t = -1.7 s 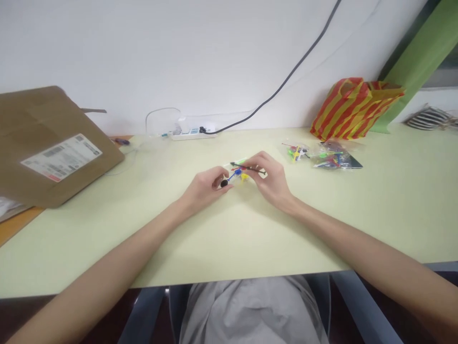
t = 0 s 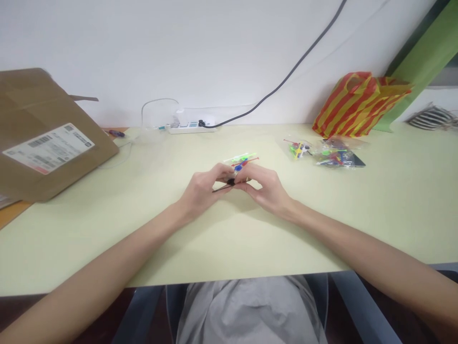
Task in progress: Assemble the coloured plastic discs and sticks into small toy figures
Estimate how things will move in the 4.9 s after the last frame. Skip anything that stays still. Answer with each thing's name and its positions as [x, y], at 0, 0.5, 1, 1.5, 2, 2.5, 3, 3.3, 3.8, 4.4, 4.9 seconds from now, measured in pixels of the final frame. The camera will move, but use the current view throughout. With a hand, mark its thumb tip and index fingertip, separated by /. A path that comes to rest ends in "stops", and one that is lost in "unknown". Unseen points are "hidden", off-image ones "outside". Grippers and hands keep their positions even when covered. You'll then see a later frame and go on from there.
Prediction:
black plastic disc: [230, 182] [234, 177] [236, 178] [233, 181] [238, 181] [236, 182] [234, 175] [255, 153] [250, 158] [232, 151] [239, 154]
black arrow stick: [230, 185] [236, 181] [242, 180] [243, 184] [240, 185] [232, 187] [239, 174] [260, 147] [254, 154] [230, 148] [233, 151]
left hand: [235, 188]/[235, 175] [230, 184]/[241, 172] [230, 185]/[243, 176] [229, 185]/[243, 179] [231, 189]/[246, 180] [230, 187]/[245, 182] [230, 182]/[235, 167] [225, 177]/[234, 164] [231, 191]/[248, 181] [230, 193]/[246, 184] [234, 193]/[246, 175]
right hand: [238, 183]/[238, 187] [239, 178]/[238, 173] [242, 181]/[230, 169] [241, 184]/[230, 173] [243, 185]/[231, 173] [241, 187]/[231, 175] [240, 176]/[238, 173] [260, 154]/[259, 156] [256, 157]/[254, 159] [236, 147]/[235, 149] [244, 153]/[243, 154]

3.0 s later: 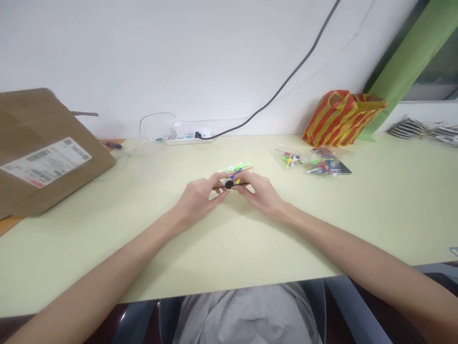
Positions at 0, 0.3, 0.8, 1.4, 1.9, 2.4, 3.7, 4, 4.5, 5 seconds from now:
black plastic disc: [229, 184] [249, 163] [244, 167] [228, 161] [234, 164] hidden [236, 165] stops
black arrow stick: [230, 185] [251, 160] [246, 166] [225, 160] [228, 162] [236, 162] stops
small clear plastic bag: hidden hidden hidden hidden hidden hidden [203, 176] [213, 173] [235, 184] [236, 177]
left hand: [225, 191]/[230, 177] [221, 186]/[229, 174] [227, 200]/[242, 190] [226, 202]/[241, 193] [230, 202]/[241, 184] [234, 200]/[239, 178] [183, 176]/[195, 166] [206, 174]/[213, 171] [235, 196]/[239, 185] [232, 189]/[222, 152]
right hand: [234, 186]/[233, 183] [253, 165]/[253, 166] [250, 167]/[248, 169] [232, 157]/[231, 159] [239, 163]/[238, 164] [232, 161]/[230, 158] [258, 186]/[241, 185] [253, 183]/[240, 171] [243, 188]/[241, 192] [244, 181]/[245, 182]

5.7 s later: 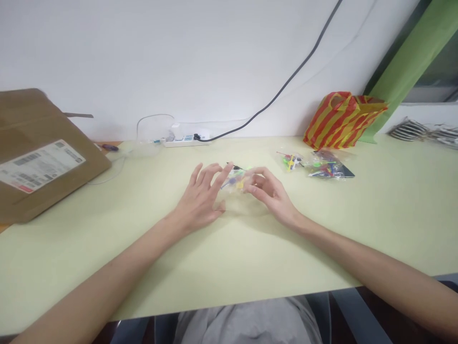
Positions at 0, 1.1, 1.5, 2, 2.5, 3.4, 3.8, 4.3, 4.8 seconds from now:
yellow disc-and-stick toy: [240, 185] [240, 185] [240, 185] [240, 185] [240, 185] [268, 175] [257, 182] [255, 188] [245, 196]
small clear plastic bag: [236, 191] [239, 196] [239, 196] [240, 197] [230, 179] [234, 186] [234, 188] [234, 189] [236, 195]
left hand: [224, 201]/[232, 166] [226, 201]/[236, 168] [227, 201]/[239, 170] [226, 199]/[239, 170] [214, 190]/[217, 159] [219, 194]/[224, 162] [218, 193]/[223, 161] [219, 194]/[226, 162] [226, 201]/[235, 169]
right hand: [249, 187]/[247, 177] [243, 194]/[240, 193] [250, 192]/[236, 177] [243, 195]/[236, 183] [258, 185]/[247, 177] [266, 176]/[264, 177] [260, 181]/[255, 185] [258, 186]/[245, 191] [255, 189]/[252, 195]

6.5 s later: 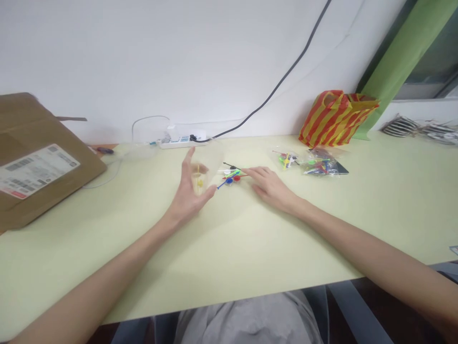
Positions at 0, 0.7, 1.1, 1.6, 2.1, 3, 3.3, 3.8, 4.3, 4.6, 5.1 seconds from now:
red disc-and-stick toy: [237, 178] [241, 179] [247, 177] [252, 170] [230, 189] [210, 203] [211, 204] [214, 208] [216, 211] [216, 214] [218, 217]
blue disc-and-stick toy: [229, 181] [229, 181] [229, 181] [229, 181] [229, 181] [229, 181] [229, 185] [263, 176] [239, 192] [231, 200] [227, 206]
small clear plastic bag: [208, 170] [221, 177] [227, 182] [231, 193] [228, 192] [225, 192] [227, 193] [234, 203] [233, 208] stops
left hand: [217, 184]/[195, 148] [222, 195]/[209, 154] [222, 198]/[215, 156] [222, 201]/[224, 163] [221, 198]/[223, 163] [222, 200]/[227, 166] [222, 202]/[230, 169] [231, 219]/[234, 178] [235, 221]/[235, 180] [235, 223]/[237, 180] [237, 229]/[239, 182]
right hand: [255, 186]/[241, 172] [252, 185]/[246, 186] [261, 171]/[256, 173] [281, 162]/[276, 164] [251, 188]/[243, 189] [256, 183]/[242, 184] [249, 196]/[234, 192] [268, 164]/[261, 166] [247, 184]/[249, 184] [241, 200]/[243, 195] [237, 207]/[244, 203]

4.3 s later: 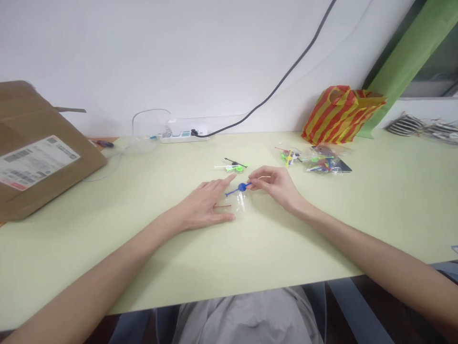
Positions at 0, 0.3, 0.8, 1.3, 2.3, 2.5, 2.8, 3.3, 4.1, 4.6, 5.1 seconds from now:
black plastic disc: [235, 163] [235, 163] [235, 163] [235, 163] [235, 163] [235, 163] [236, 164] [245, 151] [256, 176] [235, 200] [233, 200]
black arrow stick: [235, 162] [235, 162] [235, 162] [235, 162] [235, 162] [237, 162] [236, 163] [247, 148] [255, 174] [233, 200] [232, 201]
red disc-and-stick toy: [218, 206] [218, 209] [219, 212] [221, 215] hidden hidden hidden hidden hidden hidden hidden
blue disc-and-stick toy: [242, 187] [233, 196] [229, 201] [225, 206] [222, 205] [222, 205] [222, 205] [222, 205] [222, 205] [219, 203] [223, 204]
left hand: [236, 217]/[237, 176] [236, 218]/[239, 175] [239, 224]/[242, 178] [239, 223]/[243, 180] [236, 215]/[242, 187] [236, 215]/[242, 186] [235, 214]/[241, 185] [232, 210]/[239, 177] [230, 207]/[235, 172] [231, 209]/[237, 174] [234, 212]/[239, 171]
right hand: [249, 180]/[251, 180] [243, 196]/[245, 191] [239, 203]/[246, 199] [240, 207]/[237, 209] [253, 181]/[241, 171] [256, 181]/[239, 172] [257, 181]/[239, 170] [261, 167]/[251, 153] [264, 165]/[262, 163] [250, 196]/[243, 198] [245, 198]/[241, 205]

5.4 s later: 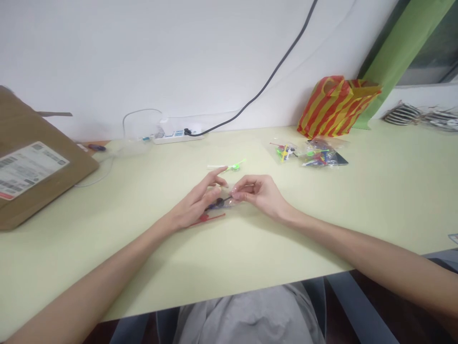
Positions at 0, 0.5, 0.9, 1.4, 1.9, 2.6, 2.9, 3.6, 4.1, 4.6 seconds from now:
black arrow stick: [220, 202] [216, 203] [214, 204] [211, 215] [215, 210] [215, 210] [215, 210] [215, 210] [202, 204] [207, 219]
blue disc-and-stick toy: [213, 207] [210, 210] [211, 208] [211, 211] [223, 204] [223, 204] [223, 204] [223, 204] [202, 195] [211, 205]
green disc-and-stick toy: [235, 167] [235, 167] [235, 167] [235, 167] [235, 167] [235, 167] [234, 170] [235, 174] [234, 184] [216, 214]
small clear plastic bag: [220, 204] [216, 206] [216, 205] [218, 209] [227, 209] [223, 204] [223, 204] [223, 204] [210, 198] [217, 212]
left hand: [221, 190]/[228, 170] [216, 181]/[229, 179] [220, 183]/[232, 180] [222, 186]/[232, 183] [227, 197]/[233, 195] [222, 195]/[229, 190] [221, 190]/[226, 184] [214, 184]/[222, 182] [204, 177]/[211, 174] [218, 189]/[227, 183]
right hand: [231, 197]/[235, 195] [230, 200]/[233, 195] [233, 196]/[237, 197] [228, 211]/[227, 214] [242, 179]/[235, 182] [250, 174]/[239, 163] [249, 172]/[244, 174] [246, 174]/[243, 176] [251, 179]/[239, 183] [230, 200]/[230, 204]

